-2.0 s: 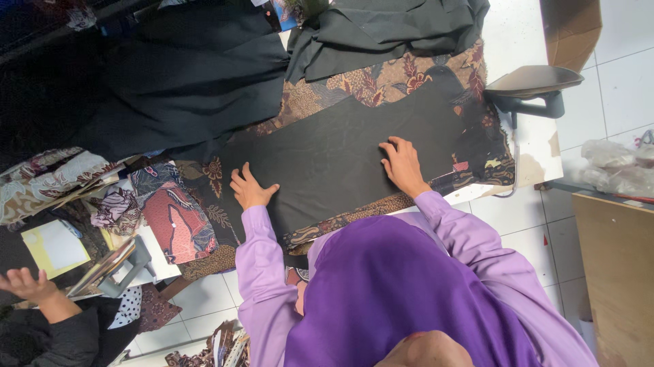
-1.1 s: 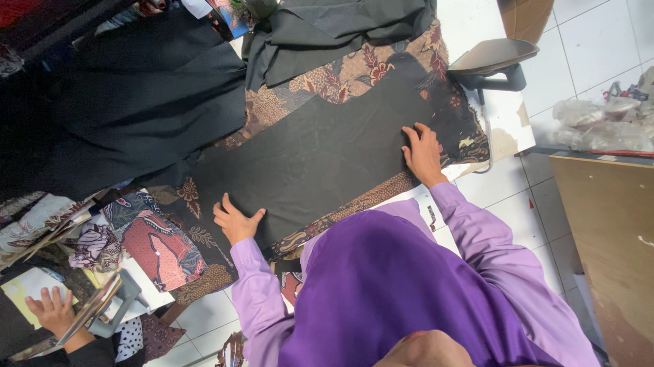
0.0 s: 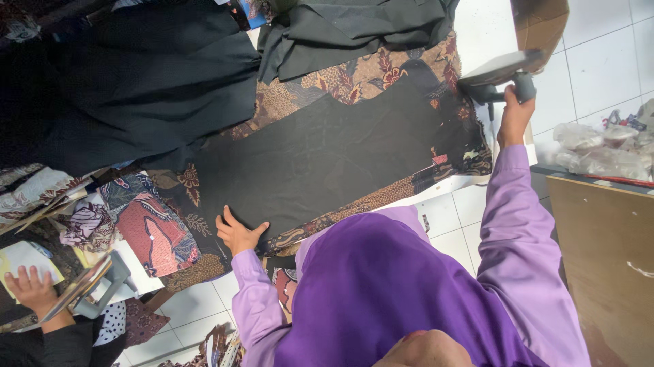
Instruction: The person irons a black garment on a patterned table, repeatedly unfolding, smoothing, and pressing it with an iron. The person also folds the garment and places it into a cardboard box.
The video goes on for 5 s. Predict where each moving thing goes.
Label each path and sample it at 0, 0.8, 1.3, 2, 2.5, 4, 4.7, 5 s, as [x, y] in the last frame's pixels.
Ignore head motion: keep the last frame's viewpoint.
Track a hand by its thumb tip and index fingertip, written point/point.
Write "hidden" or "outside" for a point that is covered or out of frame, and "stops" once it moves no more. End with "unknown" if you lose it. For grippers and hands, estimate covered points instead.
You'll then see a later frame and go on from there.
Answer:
clothes iron: [501, 77] [418, 104] [417, 98] [415, 146] [408, 118] [392, 156] [520, 75] [517, 81]
left hand: [268, 225]/[224, 208] [248, 219]/[203, 245] [249, 218]/[203, 244] [249, 217]/[204, 244] [249, 220]/[203, 245] [245, 218]/[205, 242] [412, 175]/[410, 169] [461, 164]/[462, 153]
right hand: [503, 84]/[516, 81] [413, 100]/[434, 97] [413, 93]/[431, 88] [409, 145]/[429, 146] [404, 114]/[422, 113] [389, 159]/[406, 156] [536, 90]/[541, 87] [538, 96]/[541, 92]

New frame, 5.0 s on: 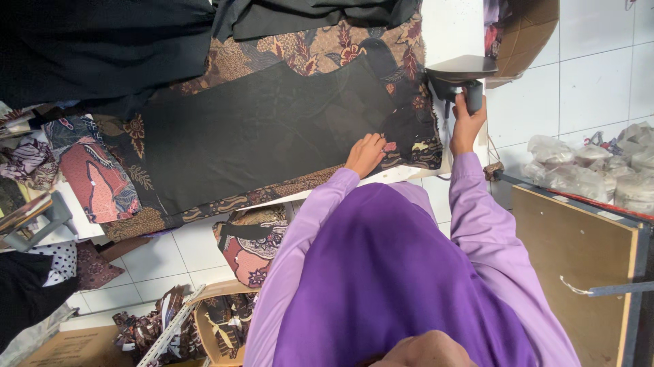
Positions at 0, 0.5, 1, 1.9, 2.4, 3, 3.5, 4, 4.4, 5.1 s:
clothes iron: [460, 80] [435, 73] stops
pink batik fabric panel: hidden hidden hidden hidden [363, 144] [342, 137] [273, 129] [258, 134] [259, 129] [188, 162]
left hand: [382, 155]/[383, 144] [379, 145]/[376, 144] [374, 146]/[369, 147] [365, 137]/[355, 139] [347, 127]/[350, 124] [306, 117]/[310, 110] [155, 172]/[157, 167] [172, 201]/[155, 204] [248, 145]/[227, 143] [173, 195]/[166, 188]
right hand: [459, 95]/[465, 91] [449, 124]/[461, 116] [380, 143]/[386, 134] [363, 148]/[369, 136] [369, 146]/[374, 142] [352, 128]/[352, 104] [341, 134]/[337, 96] [334, 124]/[334, 95] [303, 142]/[308, 101] [301, 141]/[304, 95]

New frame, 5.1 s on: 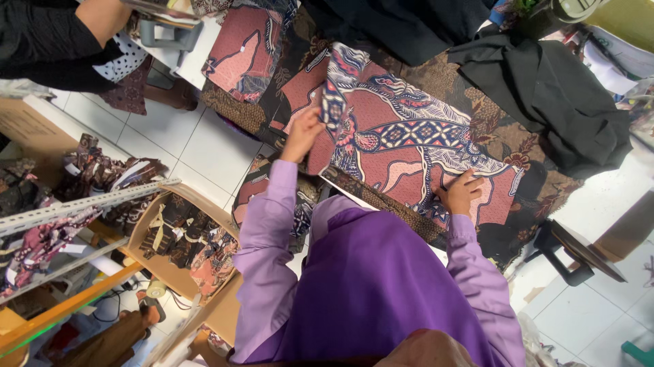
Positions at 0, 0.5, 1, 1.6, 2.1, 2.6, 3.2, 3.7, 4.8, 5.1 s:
pink batik fabric panel: [335, 102] [224, 126] [234, 192] [238, 211] [275, 206] [275, 206] [275, 206] hidden hidden hidden
left hand: [325, 125]/[327, 114] [197, 165]/[200, 159] [193, 198]/[190, 194] [245, 238]/[246, 232] [314, 225]/[306, 216] [388, 152]/[385, 129] [355, 86]/[344, 57] [389, 112]/[397, 84] [405, 29]/[400, 22] outside
right hand: [431, 189]/[475, 167] [428, 181]/[474, 160] [431, 185]/[478, 162] [434, 186]/[480, 161] [427, 185]/[471, 160] [438, 187]/[481, 162] [447, 191]/[484, 175] [471, 186]/[503, 181] [447, 159]/[476, 154] [447, 159]/[473, 153]

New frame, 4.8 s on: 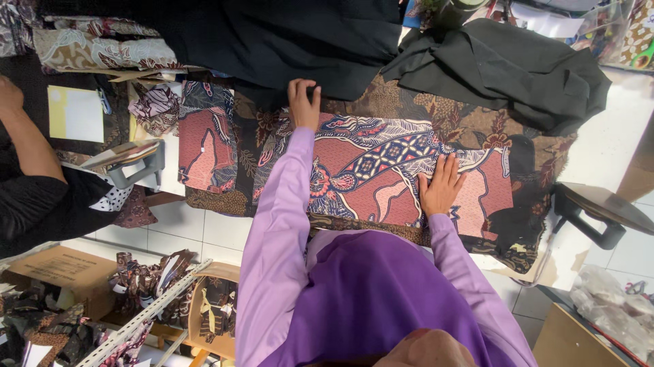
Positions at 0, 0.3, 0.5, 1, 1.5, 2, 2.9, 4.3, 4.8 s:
black fabric panel: [301, 49] [302, 47] [299, 42] [299, 39] [297, 35] [283, 21] hidden [412, 188] [400, 198]
left hand: [318, 89]/[311, 85] [328, 33]/[311, 39] [320, 27]/[306, 35] [308, 35]/[306, 40] [306, 26]/[307, 30] [245, 9]/[253, 0] unknown
right hand: [421, 174]/[444, 156] [420, 175]/[441, 157] [419, 173]/[440, 156] [418, 173]/[439, 156] [418, 172]/[438, 156] [419, 172]/[439, 156] [419, 175]/[439, 158] [491, 206]/[484, 199] [481, 219]/[483, 219]

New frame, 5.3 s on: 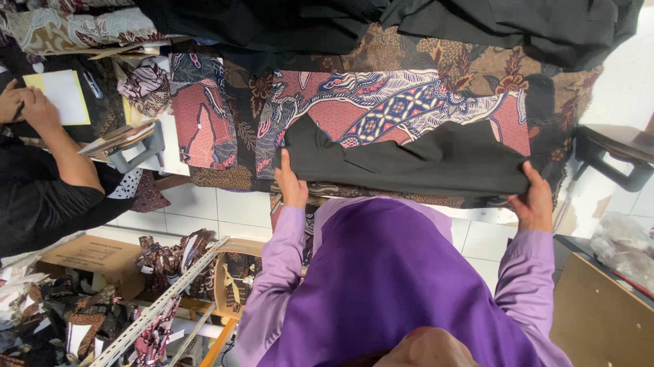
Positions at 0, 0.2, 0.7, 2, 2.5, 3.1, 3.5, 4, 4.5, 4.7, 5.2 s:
black fabric panel: [409, 165] [417, 141] [405, 131] [476, 136] [541, 9] [524, 10] stops
black fabric panel: hidden hidden hidden hidden hidden outside outside [354, 7] [410, 63] [409, 87] [399, 106]
left hand: [283, 152]/[285, 148] [270, 118]/[274, 113] [271, 144]/[272, 141] [370, 104]/[375, 91] outside outside outside [382, 35]/[383, 16] [343, 48]/[334, 8] [329, 77]/[322, 67] [361, 134]/[358, 136]
right hand: [526, 163]/[518, 164] [565, 142]/[555, 136] [528, 169]/[534, 159] [438, 150]/[442, 141] [653, 34]/outside [495, 79]/[510, 62] [438, 103]/[444, 88] [425, 87]/[445, 51] [498, 67]/[507, 54] [513, 105]/[516, 92] [457, 134]/[466, 128]

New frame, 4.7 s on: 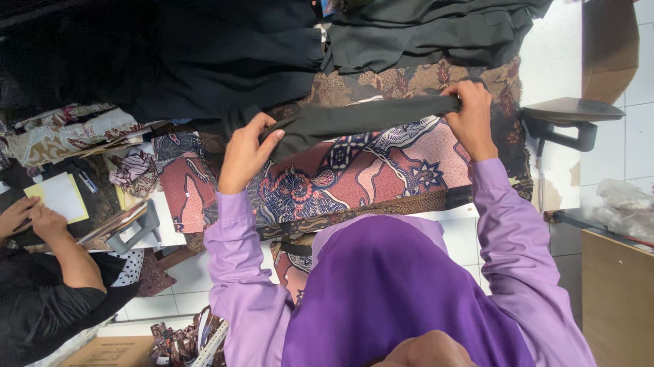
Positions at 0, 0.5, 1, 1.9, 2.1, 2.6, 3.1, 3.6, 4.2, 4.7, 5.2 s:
black fabric panel: [353, 119] [356, 134] [353, 137] [370, 107] [366, 99] [373, 125] [375, 153] [376, 155] [363, 153] [350, 148] [371, 146]
left hand: [279, 132]/[271, 125] [330, 168]/[328, 171] [370, 171]/[376, 172] [265, 109]/[275, 101] [240, 122]/[249, 108] [253, 179]/[257, 169] [269, 206]/[271, 214] [272, 215]/[271, 221] [292, 169]/[284, 155] [288, 145]/[283, 126] [313, 144]/[304, 120]
right hand: [448, 109]/[445, 98] [414, 144]/[420, 137] [406, 130]/[410, 120] [474, 95]/[460, 94] [487, 94]/[475, 89] [477, 135]/[480, 130] [467, 158]/[478, 157] [469, 163]/[484, 161] [378, 137]/[376, 126] [361, 133]/[357, 114] [409, 140]/[409, 122]

